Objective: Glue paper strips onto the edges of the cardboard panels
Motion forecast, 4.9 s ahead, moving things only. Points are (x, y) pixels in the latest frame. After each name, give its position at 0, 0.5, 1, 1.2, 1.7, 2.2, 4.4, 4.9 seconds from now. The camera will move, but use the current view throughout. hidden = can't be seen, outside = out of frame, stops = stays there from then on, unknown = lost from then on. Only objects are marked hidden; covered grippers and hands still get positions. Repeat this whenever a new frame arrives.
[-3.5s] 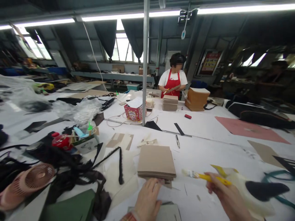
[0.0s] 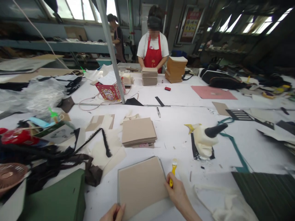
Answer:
brown cardboard panel: (142, 185) (143, 185) (143, 185) (143, 185) (143, 187) (142, 188) (128, 178) (128, 178)

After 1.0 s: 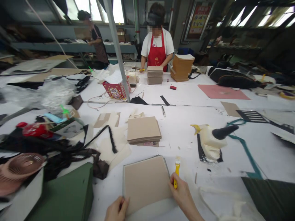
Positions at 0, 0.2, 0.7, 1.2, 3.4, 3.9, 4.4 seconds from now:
brown cardboard panel: (147, 183) (147, 183) (147, 185) (146, 186) (133, 175) stops

